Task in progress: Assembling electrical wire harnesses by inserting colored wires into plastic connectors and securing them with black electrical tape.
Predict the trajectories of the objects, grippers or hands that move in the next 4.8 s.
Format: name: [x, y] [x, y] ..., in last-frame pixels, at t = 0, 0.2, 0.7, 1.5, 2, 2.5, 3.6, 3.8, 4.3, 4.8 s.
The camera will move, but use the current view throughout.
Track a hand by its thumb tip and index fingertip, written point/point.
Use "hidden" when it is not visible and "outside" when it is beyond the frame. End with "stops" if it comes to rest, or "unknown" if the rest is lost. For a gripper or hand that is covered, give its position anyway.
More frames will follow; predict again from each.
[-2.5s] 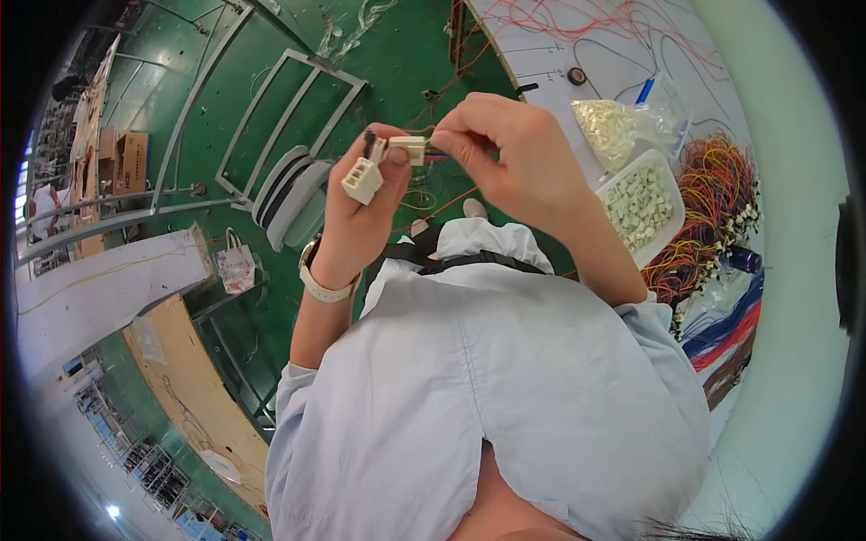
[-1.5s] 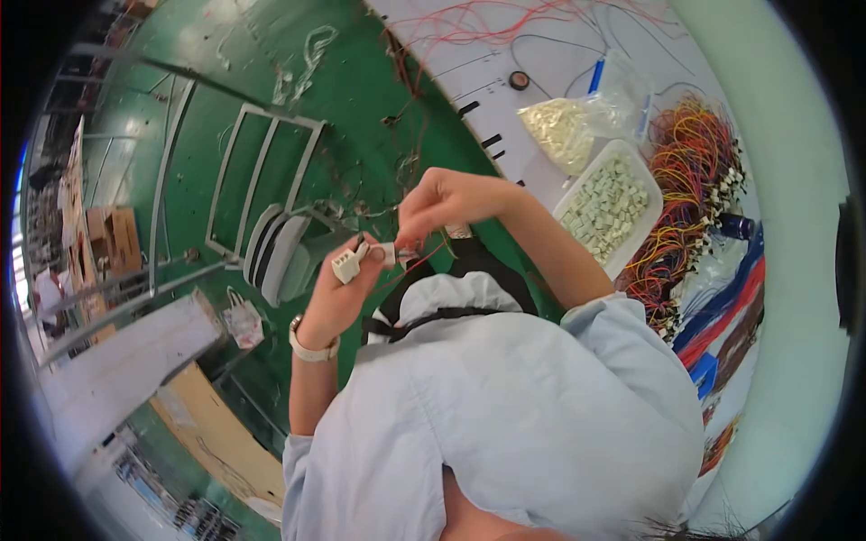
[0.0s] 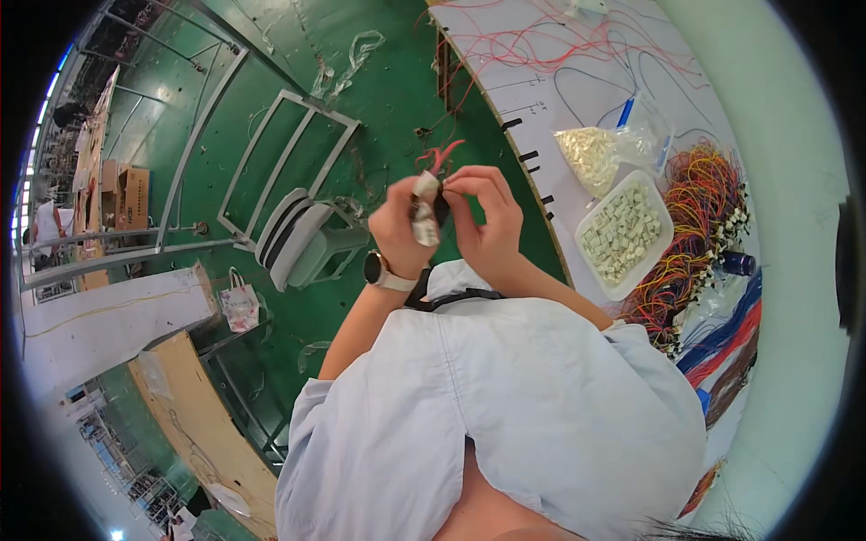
wire harness with white connectors: [426, 187] [414, 185] [409, 193] [417, 211] [424, 211] [429, 210] [433, 231] [425, 222] [416, 220] [398, 205]
black electrical tape roll: [440, 206] [434, 202] [451, 198] [460, 211] [467, 219] [457, 231] [460, 259] [457, 245] [432, 222] [417, 208]
left hand: [433, 196]/[423, 180] [424, 196]/[412, 184] [414, 200]/[408, 195] [416, 216]/[415, 218] [429, 216]/[420, 217] [432, 220]/[427, 212] [448, 250]/[429, 226] [432, 237]/[419, 223] [401, 214]/[412, 229] [380, 205]/[402, 221]
right hand: [452, 192]/[457, 188] [456, 201]/[461, 199] [466, 170]/[462, 166] [429, 190]/[425, 186] [433, 192]/[429, 186] [440, 198]/[438, 193] [451, 218]/[434, 215] [453, 223]/[427, 212] [431, 244]/[432, 191] [451, 237]/[473, 227]

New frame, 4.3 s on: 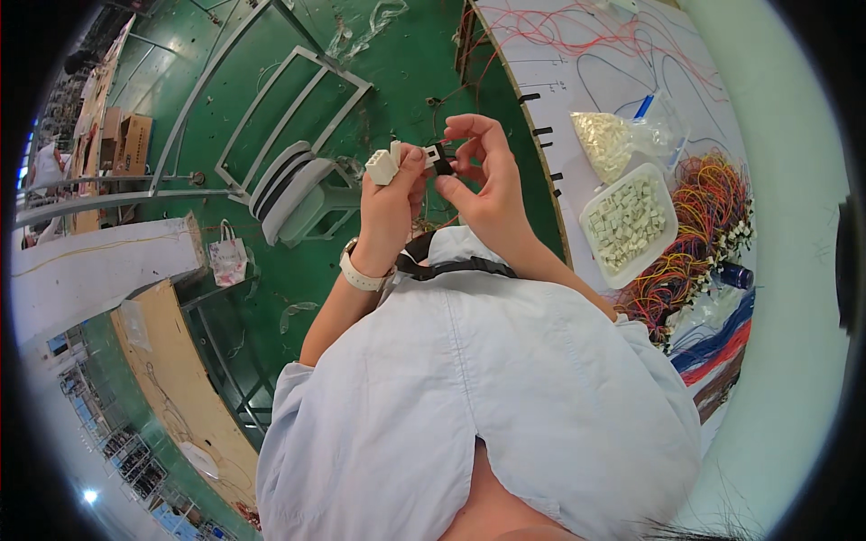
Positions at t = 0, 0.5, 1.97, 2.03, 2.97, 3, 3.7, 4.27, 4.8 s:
wire harness with white connectors: [430, 157] [415, 137] [402, 146] [403, 146] [410, 178] [409, 177] [404, 176] [403, 180] [400, 165]
black electrical tape roll: [445, 165] [433, 145] [427, 181] [425, 181] [448, 194] [447, 193] [455, 170] [460, 168] [448, 180]
left hand: [415, 148]/[425, 167] [396, 133]/[416, 155] [382, 141]/[397, 162] [382, 142]/[398, 162] [402, 195]/[399, 166] [399, 193]/[400, 164] [397, 193]/[394, 171] [397, 185]/[396, 176] [396, 169]/[392, 161]
right hand: [443, 184]/[453, 128] [465, 180]/[491, 170] [414, 161]/[411, 159] [413, 163]/[407, 155] [446, 151]/[420, 151] [444, 159]/[418, 153] [425, 175]/[428, 179] [429, 171]/[437, 176] [418, 175]/[419, 182]

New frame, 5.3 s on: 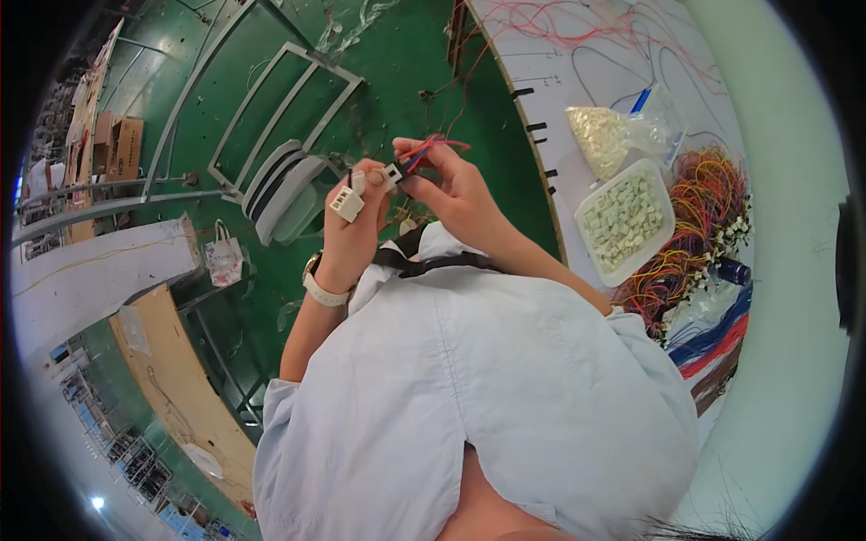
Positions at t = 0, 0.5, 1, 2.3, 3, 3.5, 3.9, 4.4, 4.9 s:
wire harness with white connectors: [394, 173] [409, 196] [401, 181] [382, 177] [415, 204] [407, 188] [404, 186] [392, 187] [391, 185]
black electrical tape roll: [424, 165] [405, 148] [427, 196] [431, 185] [404, 163] [435, 198] [452, 188] stops
left hand: [372, 169]/[385, 179] [402, 206]/[407, 185] [393, 212]/[392, 175] [376, 180]/[379, 177] [411, 220]/[403, 201] [396, 203]/[398, 180] [399, 198]/[393, 183] [389, 190]/[385, 183] [382, 188]/[382, 181]
right hand: [408, 180]/[402, 145] [411, 153]/[403, 139] [421, 187]/[406, 158] [404, 184]/[411, 181] [432, 183]/[414, 149] [427, 204]/[407, 176] [433, 196]/[422, 180] [424, 197]/[427, 188] [416, 195]/[421, 190]

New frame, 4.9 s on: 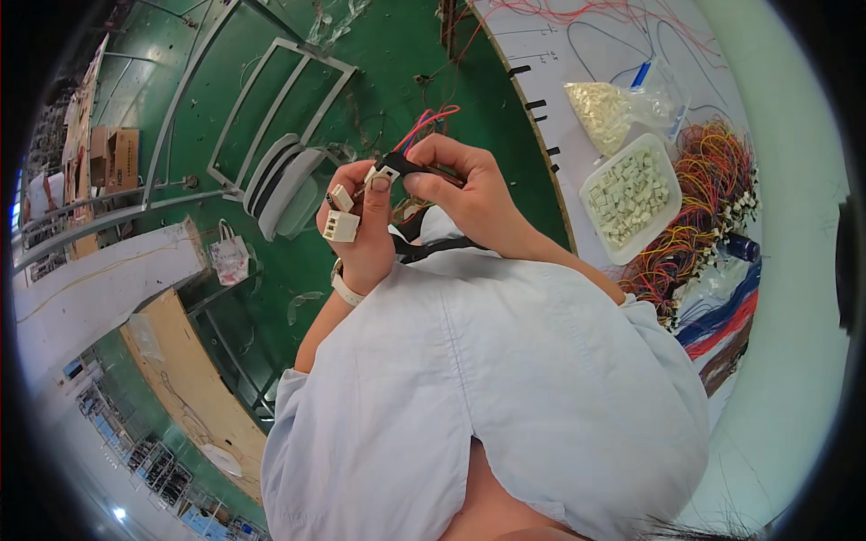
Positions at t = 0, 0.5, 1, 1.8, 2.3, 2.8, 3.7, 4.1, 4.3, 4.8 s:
wire harness with white connectors: [386, 173] [405, 184] [422, 189] [405, 189] [395, 175] [400, 173] [398, 183] [409, 191] [408, 195] [409, 203]
black electrical tape roll: [445, 176] [398, 148] [422, 143] [416, 155] [407, 198] [397, 150] [429, 174] [447, 146] [452, 201] [442, 142]
left hand: [376, 176]/[376, 170] [393, 185]/[396, 182] [417, 198]/[414, 190] [396, 189]/[400, 198] [388, 189]/[383, 187] [394, 193]/[391, 177] [394, 193]/[389, 167] [405, 204]/[396, 197] [405, 206]/[398, 205] [394, 209]/[391, 216]
right hand: [413, 182]/[417, 176] [414, 170]/[403, 130] [429, 144]/[411, 147] [433, 185]/[413, 132] [435, 201]/[425, 180] [423, 127]/[426, 152] [439, 131]/[403, 131] [432, 180]/[415, 117] [445, 164]/[427, 159] [435, 178]/[415, 134]

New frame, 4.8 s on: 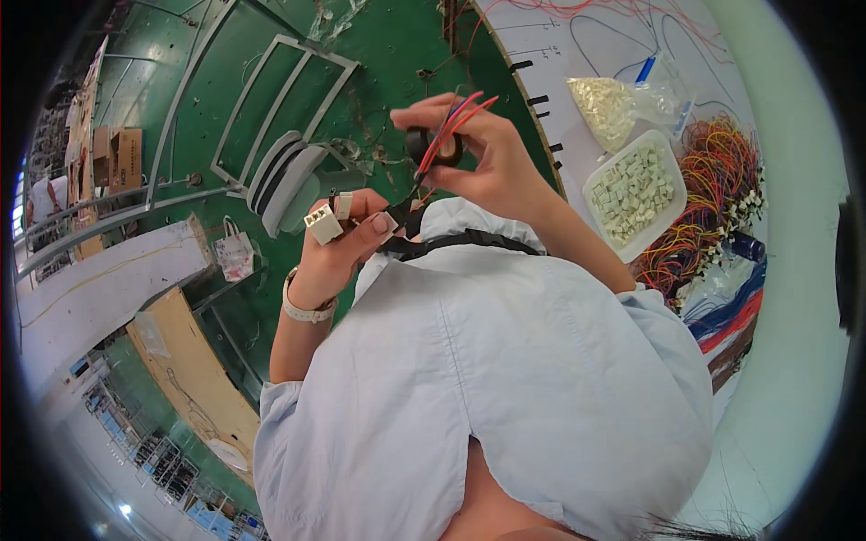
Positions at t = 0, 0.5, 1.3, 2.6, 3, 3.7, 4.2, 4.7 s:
wire harness with white connectors: [402, 208] [402, 196] [403, 195] [413, 232] [424, 245] [423, 242] [424, 228] [438, 229]
black electrical tape roll: [434, 146] [442, 171] [461, 200] [462, 251] [418, 166] [440, 149] [459, 236] [486, 258]
left hand: [387, 214]/[384, 221] [399, 212]/[404, 210] [391, 190]/[402, 186] [390, 226]/[403, 228] [399, 258]/[408, 258] [384, 269]/[394, 268] [412, 233]/[416, 247] [422, 229]/[427, 239]
right hand: [429, 182]/[407, 138] [427, 195]/[417, 177] [431, 172]/[419, 174] [484, 206]/[445, 215] [449, 194]/[427, 120] [464, 201]/[440, 152] [464, 254]/[420, 213] [515, 219]/[481, 221]

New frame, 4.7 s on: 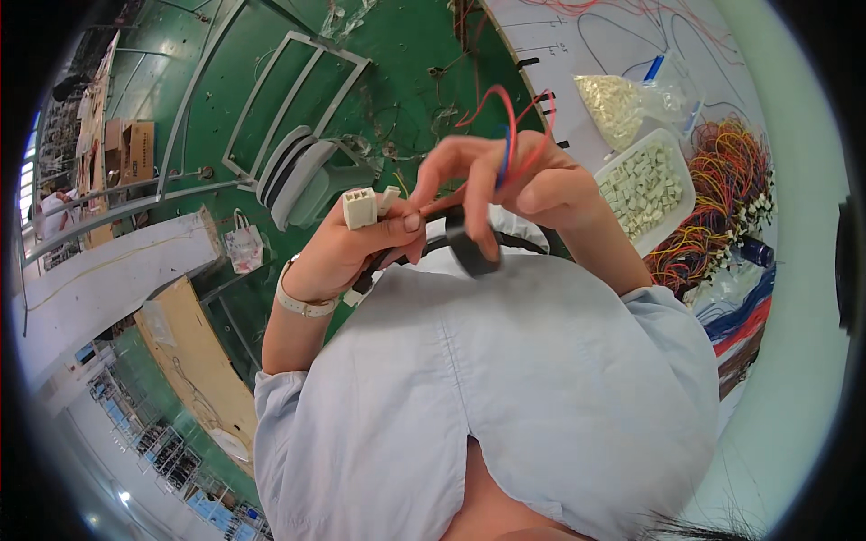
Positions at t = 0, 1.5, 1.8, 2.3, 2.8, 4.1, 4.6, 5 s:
wire harness with white connectors: [426, 216] [416, 221] [398, 200] [418, 218] [424, 234] [418, 200] [433, 218] [432, 211]
black electrical tape roll: [472, 245] [449, 243] [438, 196] [432, 154] [429, 192] [487, 159] [468, 170] [507, 221]
left hand: [412, 217]/[419, 228] [401, 225]/[404, 237] [396, 186]/[399, 206] [404, 213]/[407, 235] [418, 235]/[413, 257] [408, 201]/[412, 210] [421, 218]/[413, 233] [422, 211]/[416, 232]
right hand: [502, 206]/[468, 208] [451, 251]/[413, 211] [475, 160]/[415, 166] [435, 196]/[414, 159] [443, 126]/[444, 77] [549, 94]/[431, 186] [492, 203]/[460, 158] [516, 191]/[468, 177]

